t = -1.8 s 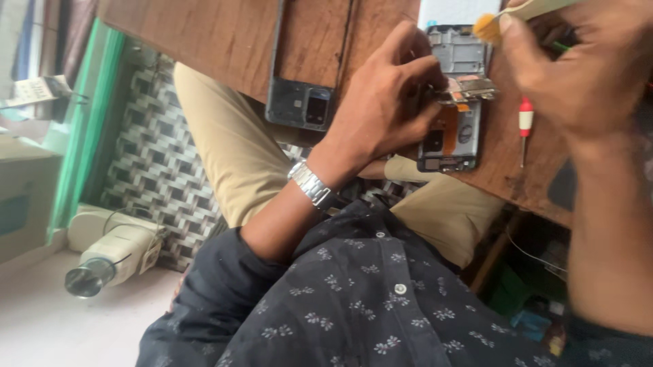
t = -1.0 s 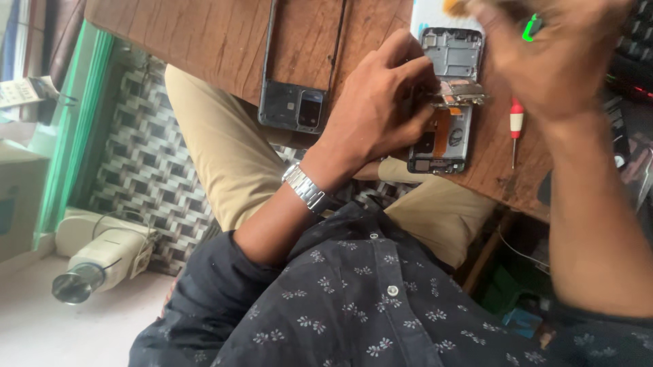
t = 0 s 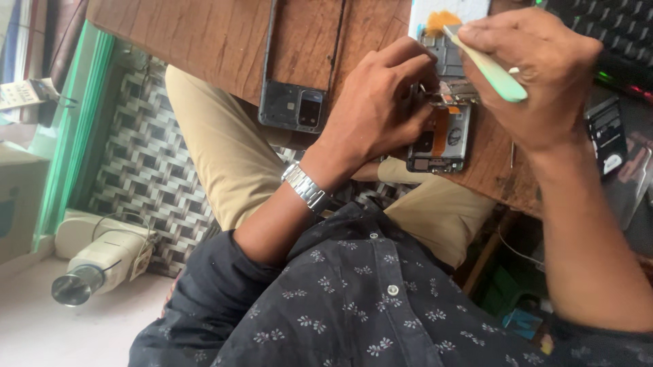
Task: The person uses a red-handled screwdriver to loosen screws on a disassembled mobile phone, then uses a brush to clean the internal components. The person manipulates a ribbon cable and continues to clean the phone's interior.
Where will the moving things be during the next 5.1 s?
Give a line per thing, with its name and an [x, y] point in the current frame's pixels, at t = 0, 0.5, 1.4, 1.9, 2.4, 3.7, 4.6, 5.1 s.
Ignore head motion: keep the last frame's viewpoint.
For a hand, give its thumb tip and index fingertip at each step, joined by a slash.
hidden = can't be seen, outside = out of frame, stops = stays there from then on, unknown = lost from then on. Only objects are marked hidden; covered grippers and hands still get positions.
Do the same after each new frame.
small brush with pale green handle: [475, 56] [466, 68] [505, 63] [497, 63] [543, 42] [545, 24] [541, 23] [539, 23]
left hand: [429, 105]/[430, 83] [425, 105]/[427, 78] [422, 108]/[431, 78] [425, 109]/[435, 68] [427, 111]/[429, 89] [423, 113]/[425, 91] [428, 111]/[432, 84] [427, 112]/[428, 84]
right hand: [465, 47]/[467, 38] [468, 56]/[462, 45] [504, 56]/[492, 47] [484, 49]/[481, 44] [509, 40]/[511, 34] [507, 22]/[508, 14] unknown

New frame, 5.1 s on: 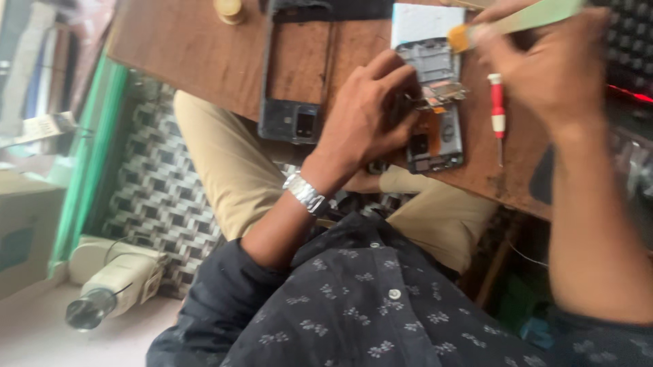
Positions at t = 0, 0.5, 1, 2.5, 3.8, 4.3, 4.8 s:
small brush with pale green handle: [515, 22] [519, 87] [511, 161] [452, 186] [483, 29] [428, 22] [416, 12]
opened phone chassis with orange ribbon cable: [432, 110] [423, 102] [416, 94] [411, 97] [417, 91] stops
phone motherboard with copper shield: [441, 94] [429, 84] [418, 74] [410, 73] [423, 74] [429, 81] [430, 78]
left hand: [416, 114]/[414, 86] [406, 100]/[404, 72] [393, 89]/[396, 59] [395, 88]/[392, 69] [407, 85]/[408, 73] [410, 92]/[411, 79] [408, 95]/[411, 75]
right hand: [500, 33]/[495, 32] [489, 91]/[487, 81] [495, 154]/[487, 143] [465, 186]/[442, 173] [471, 42]/[463, 38] [432, 19]/[430, 15] outside

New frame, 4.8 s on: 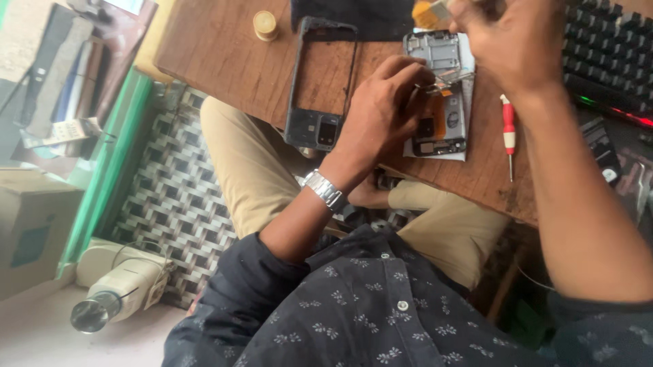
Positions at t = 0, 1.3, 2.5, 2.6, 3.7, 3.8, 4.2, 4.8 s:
small brush with pale green handle: [437, 10] [564, 118] stops
phone motherboard with copper shield: [448, 81] [432, 83] [453, 40] [451, 39] [445, 44] stops
left hand: [425, 97]/[429, 77] [413, 101]/[418, 79] [423, 84]/[410, 7] [422, 86]/[413, 8] [421, 85]/[407, 8] [422, 85]/[411, 14] [420, 87]/[415, 29] [421, 77]/[412, 33]
right hand: outside [537, 125]/[552, 96] [476, 43]/[482, 36] [475, 39]/[479, 28] [465, 30]/[464, 20] [466, 32]/[465, 18] [461, 31]/[461, 21] [444, 40]/[457, 16]

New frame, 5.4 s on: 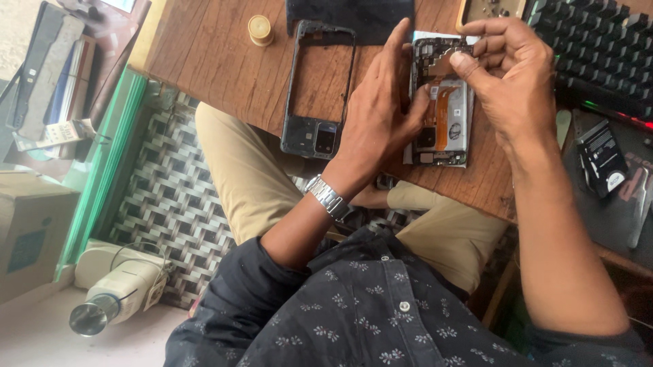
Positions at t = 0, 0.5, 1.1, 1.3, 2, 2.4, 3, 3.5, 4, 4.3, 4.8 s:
opened phone chassis with orange ribbon cable: [443, 102] [442, 101] [443, 102] [443, 103] [442, 104] [443, 103] [442, 104] [442, 103] [440, 106] [439, 106] [432, 112]
phone motherboard with copper shield: [444, 58] [442, 58] [444, 56] [445, 56] [442, 59] [443, 59] [442, 62] [442, 61] [442, 65] [442, 75] [442, 75]
left hand: [425, 90]/[398, 18] [426, 89]/[402, 20] [428, 91]/[403, 21] [429, 90]/[403, 21] [427, 92]/[406, 24] [427, 92]/[407, 23] [428, 93]/[408, 24] [428, 92]/[409, 23] [425, 97]/[422, 56] [423, 99]/[420, 60] [418, 102]/[414, 66]
right hand: [445, 53]/[459, 20] [446, 57]/[455, 34] [439, 78]/[453, 29] [440, 77]/[457, 31] [451, 80]/[450, 44] [452, 79]/[451, 45] [451, 82]/[450, 50] [451, 81]/[448, 54] [445, 83]/[442, 54] [490, 89]/[505, 61] [494, 132]/[504, 118]

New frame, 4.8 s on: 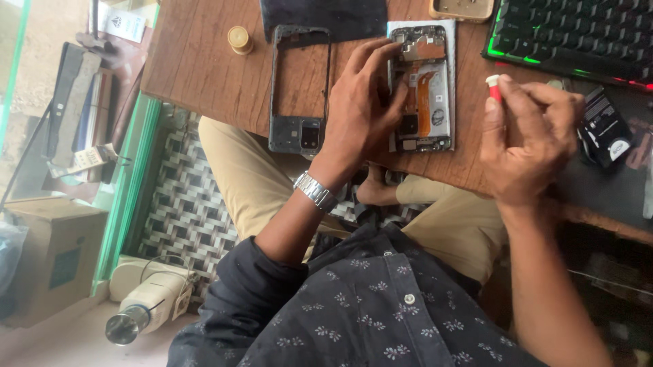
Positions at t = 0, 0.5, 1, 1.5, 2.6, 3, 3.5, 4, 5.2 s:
red-handled screwdriver: [495, 96] [500, 120] [498, 120] [495, 120] [493, 122] [494, 121] [497, 110] hidden [469, 154]
right hand: [493, 103]/[501, 87] [482, 108]/[489, 84] [478, 108]/[487, 83] [475, 110]/[485, 86] [471, 103]/[484, 82] [485, 104]/[502, 72] [497, 117]/[560, 70] [444, 111]/[563, 42] [494, 107]/[548, 43]

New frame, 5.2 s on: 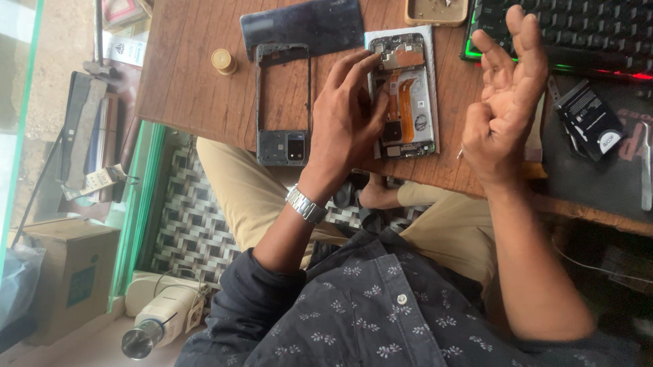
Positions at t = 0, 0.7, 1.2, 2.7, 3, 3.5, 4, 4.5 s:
right hand: [483, 103]/[527, 37] [481, 101]/[523, 40] [480, 101]/[523, 39] [481, 96]/[521, 41] stops

